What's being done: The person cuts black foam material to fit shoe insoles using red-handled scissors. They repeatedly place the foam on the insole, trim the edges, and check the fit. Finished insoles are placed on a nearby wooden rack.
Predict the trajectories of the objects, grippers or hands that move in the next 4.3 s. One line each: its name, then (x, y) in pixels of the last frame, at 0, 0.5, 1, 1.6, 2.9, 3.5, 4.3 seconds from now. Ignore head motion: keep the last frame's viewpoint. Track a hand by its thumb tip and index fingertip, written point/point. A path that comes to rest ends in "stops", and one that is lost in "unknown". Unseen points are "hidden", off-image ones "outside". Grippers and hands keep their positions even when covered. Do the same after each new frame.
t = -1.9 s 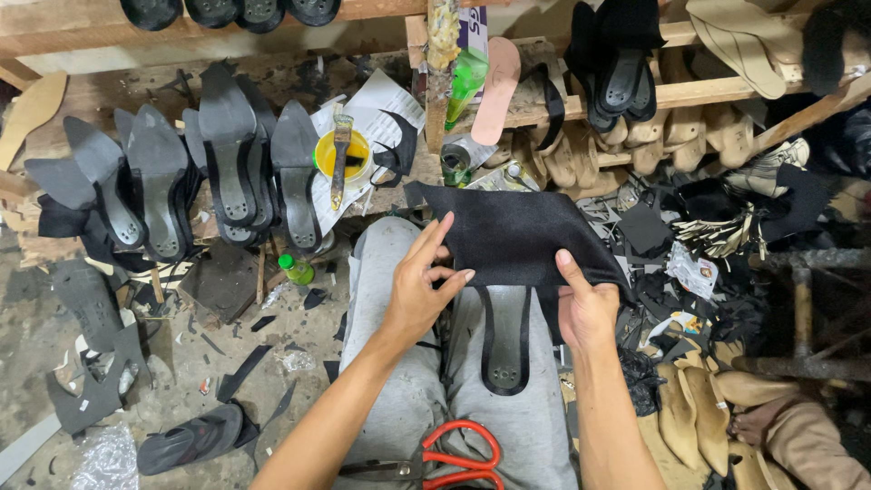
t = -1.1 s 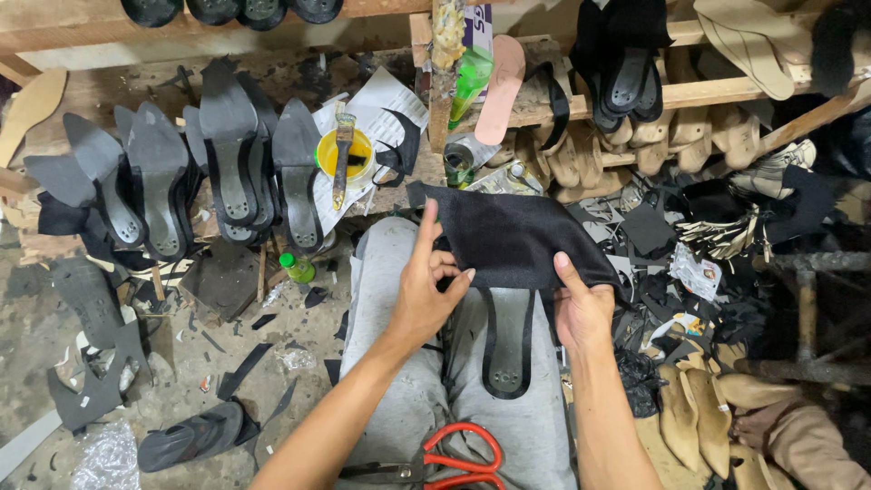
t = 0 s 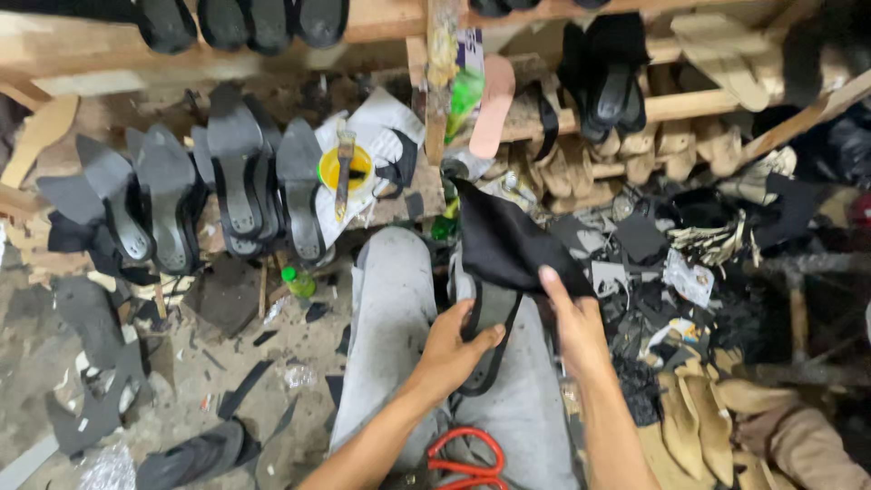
black pointed insole with grey shank: (493, 306) (496, 306) (491, 309) (485, 336) (430, 302) (427, 314) (411, 315)
black foam sheet: (514, 245) (515, 243) (496, 241) (526, 274) (477, 242) (474, 252) (479, 257)
red-handled scissors: (456, 463) (456, 463) (456, 463) (456, 463) (447, 448) (517, 410) (492, 356)
left hand: (501, 331)/(491, 312) (500, 325)/(502, 329) (498, 331)/(502, 329) (494, 341)/(494, 332) (436, 269)/(432, 254) (426, 268)/(430, 255) (414, 263)/(425, 272)
right hand: (544, 282)/(539, 286) (626, 200)/(734, 154) (514, 170)/(588, 119) (455, 207)/(493, 148) (458, 461)/(454, 451) (505, 426)/(480, 423) (505, 344)/(473, 383)

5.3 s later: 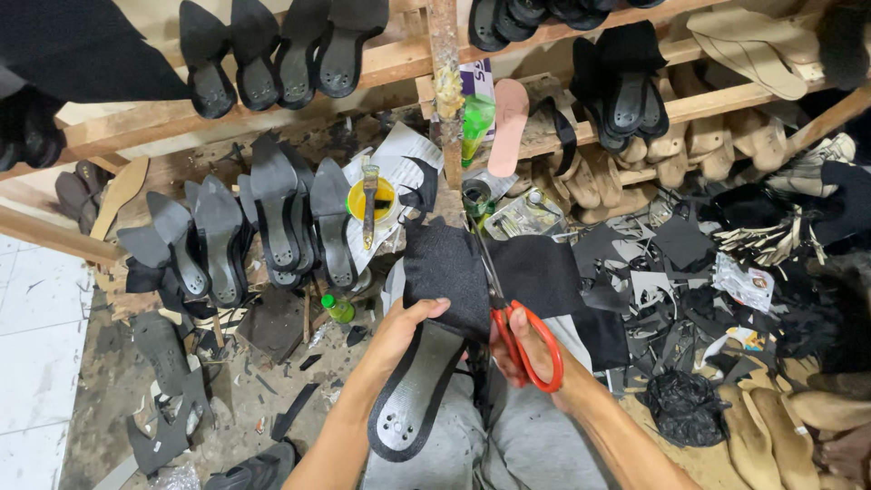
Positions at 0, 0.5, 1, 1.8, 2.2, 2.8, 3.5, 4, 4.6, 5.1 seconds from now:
black pointed insole with grey shank: (430, 347) (412, 400) (319, 250) (363, 249) (364, 248) (401, 264) (482, 398) (450, 367) (469, 370) (424, 322)
red-handled scissors: (506, 313) (543, 306) (523, 383) (511, 388) (512, 392) (516, 362) (547, 320) (545, 371) (532, 373) (550, 468)
left hand: (442, 303)/(450, 304) (438, 357)/(452, 342) (402, 292)/(379, 258) (429, 311)/(421, 285) (429, 315)/(419, 281) (448, 330)/(436, 297) (471, 359)/(461, 338) (442, 312)/(434, 287) (417, 324)/(444, 277) (418, 322)/(419, 306)
right hand: (526, 308)/(502, 346) (511, 331)/(521, 322) (524, 418)/(504, 406) (513, 414)/(509, 410) (518, 408)/(497, 402) (528, 374)/(513, 388) (526, 344)/(524, 343) (566, 398)/(521, 380) (493, 437)/(506, 410) (532, 472)/(537, 463)

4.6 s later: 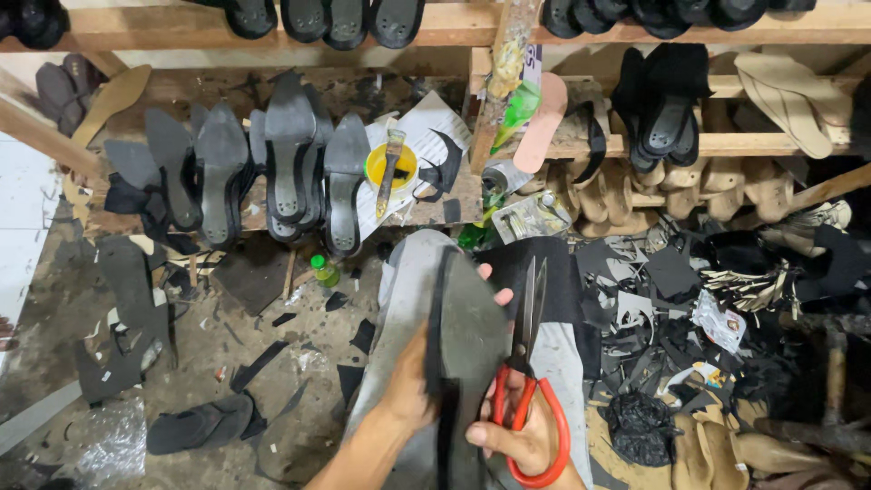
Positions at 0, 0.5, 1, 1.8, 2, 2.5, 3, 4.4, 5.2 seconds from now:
black pointed insole with grey shank: (463, 361) (423, 305) (498, 326) (521, 315) (538, 298) (468, 319) (455, 289) (505, 341) (555, 314)
black foam sheet: (538, 279) (538, 279) (538, 279) (538, 279) (538, 279) (543, 285) (540, 356) (522, 419) (522, 419)
red-handled scissors: (523, 374) (514, 466) (503, 481) stops
left hand: (426, 306)/(456, 262) (421, 303)/(423, 286) (486, 326)/(489, 313) (516, 357)/(524, 334) (507, 368)/(516, 303) (463, 357)/(472, 342) (448, 322)/(462, 314) (491, 351)/(500, 356) (499, 265)/(504, 265)
right hand: (472, 429)/(486, 404) (495, 467)/(500, 458) (530, 329)/(534, 367) (567, 312)/(544, 323) (611, 308)/(587, 287) (530, 342)/(556, 277) (518, 396)/(509, 377) (514, 227)/(555, 181) (584, 276)/(559, 266)

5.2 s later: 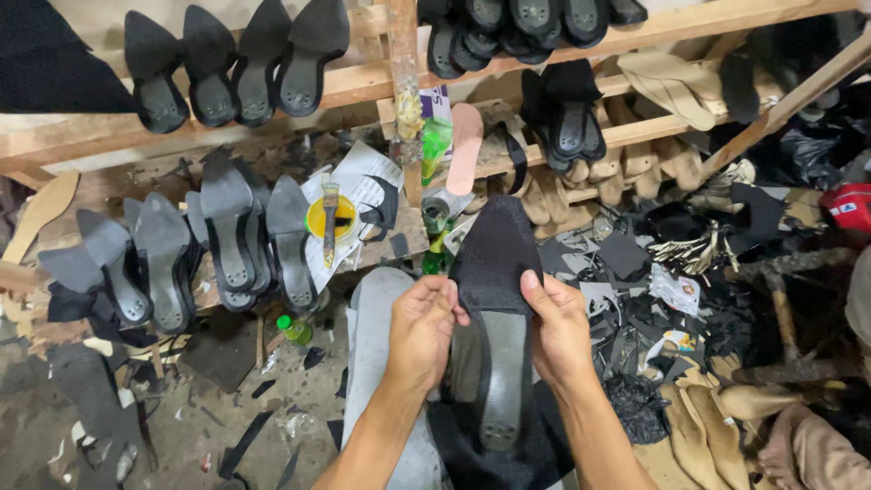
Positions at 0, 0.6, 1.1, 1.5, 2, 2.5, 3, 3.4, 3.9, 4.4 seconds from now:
black pointed insole with grey shank: (501, 320) (498, 347) (459, 312) (479, 276) (523, 262) (559, 121) stops
black foam sheet: (497, 442) (497, 442) (497, 442) (497, 442) (497, 442) (497, 442) (487, 422) (493, 434) (482, 301) (486, 300)
left hand: (450, 286)/(455, 285) (434, 273)/(446, 272) (441, 280)/(432, 259) (443, 273)/(448, 273) (373, 306)/(379, 290) (382, 308)/(388, 290) (459, 413)/(467, 385) (467, 451)/(464, 387) (459, 299)/(453, 295) (469, 320)/(462, 284)
right hand: (527, 278)/(504, 275) (507, 297)/(490, 297) (497, 328)/(490, 293) (496, 354)/(487, 344) (540, 316)/(542, 299) (576, 168)/(569, 165) (506, 427)/(496, 376) (518, 429)/(520, 414) (565, 286)/(563, 278) (543, 329)/(539, 315)

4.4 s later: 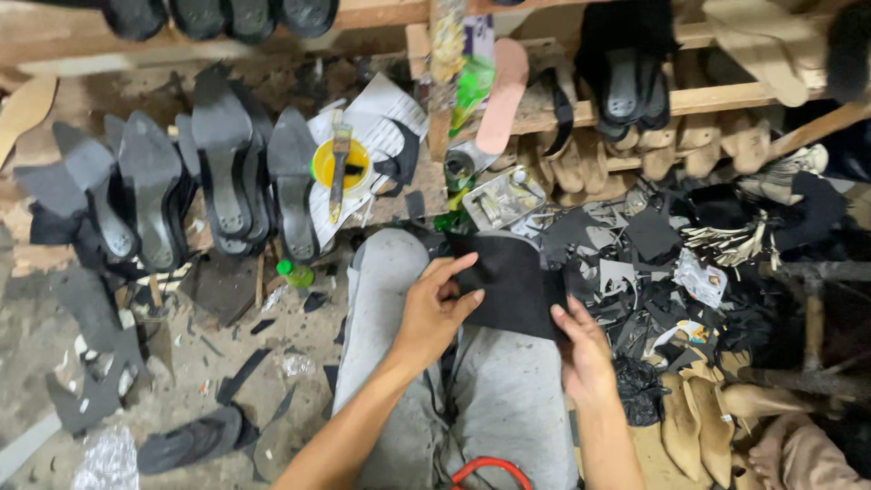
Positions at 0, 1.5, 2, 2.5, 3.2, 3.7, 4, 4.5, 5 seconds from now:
black foam sheet: (506, 286) (473, 280) (491, 271) (495, 275) (510, 263) (512, 255) (468, 251) (450, 242) (450, 242)
grey pointed insole: (95, 188) (95, 188) (95, 188) (95, 188) (74, 174) (105, 179) (107, 178) (107, 181) (79, 195)
stack of grey pointed insoles: (154, 191) (154, 191) (154, 191) (154, 191) (154, 191) (154, 191) (154, 191) (182, 182) (152, 189)
left hand: (481, 297)/(479, 258) (454, 297)/(442, 253) (146, 162)/(131, 136) (229, 191)/(206, 175) (150, 197)/(84, 186) (168, 202)/(109, 192) (175, 192)/(113, 201) (164, 197)/(110, 193) (140, 201)/(107, 209)
right hand: (557, 312)/(555, 295) (506, 286)/(528, 238) (511, 277)/(520, 244) (507, 284)/(503, 260) (518, 276)/(535, 238) (510, 276)/(526, 236) (463, 261)/(479, 216) (218, 235)/(179, 205) (227, 244)/(189, 208)

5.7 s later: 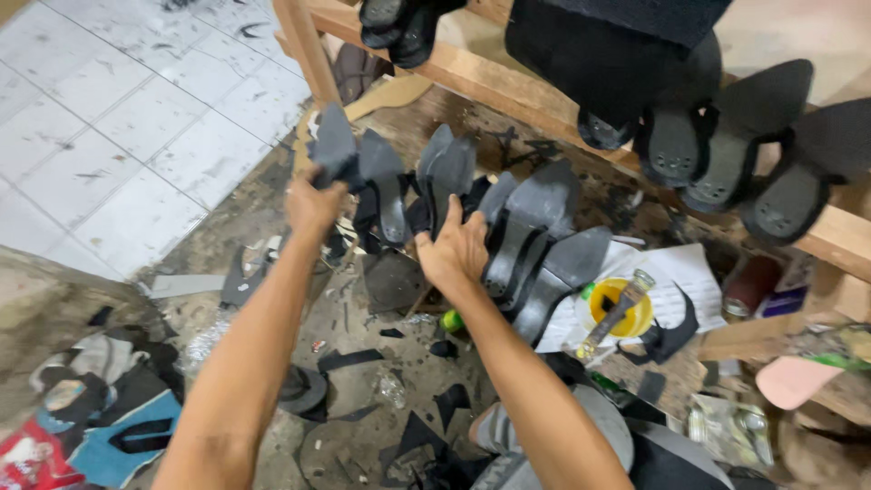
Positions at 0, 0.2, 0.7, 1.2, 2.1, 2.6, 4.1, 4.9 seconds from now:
black foam sheet: (674, 460) (674, 460) (674, 460) (674, 460) outside outside outside outside
grey pointed insole: (332, 152) (350, 164) (364, 159) (372, 160) (390, 194) stops
grey pointed insole: (384, 184) (384, 184) (393, 200) (435, 161) outside outside outside outside
left hand: (347, 179)/(321, 158) (367, 197)/(340, 175) (393, 200)/(358, 170) (392, 177)/(375, 166) (594, 471)/(597, 432) outside outside/(716, 480) outside/(729, 485)
right hand: (419, 236)/(456, 195) (422, 216)/(459, 189) (393, 218)/(411, 188) (446, 222)/(447, 217) outside outside outside outside

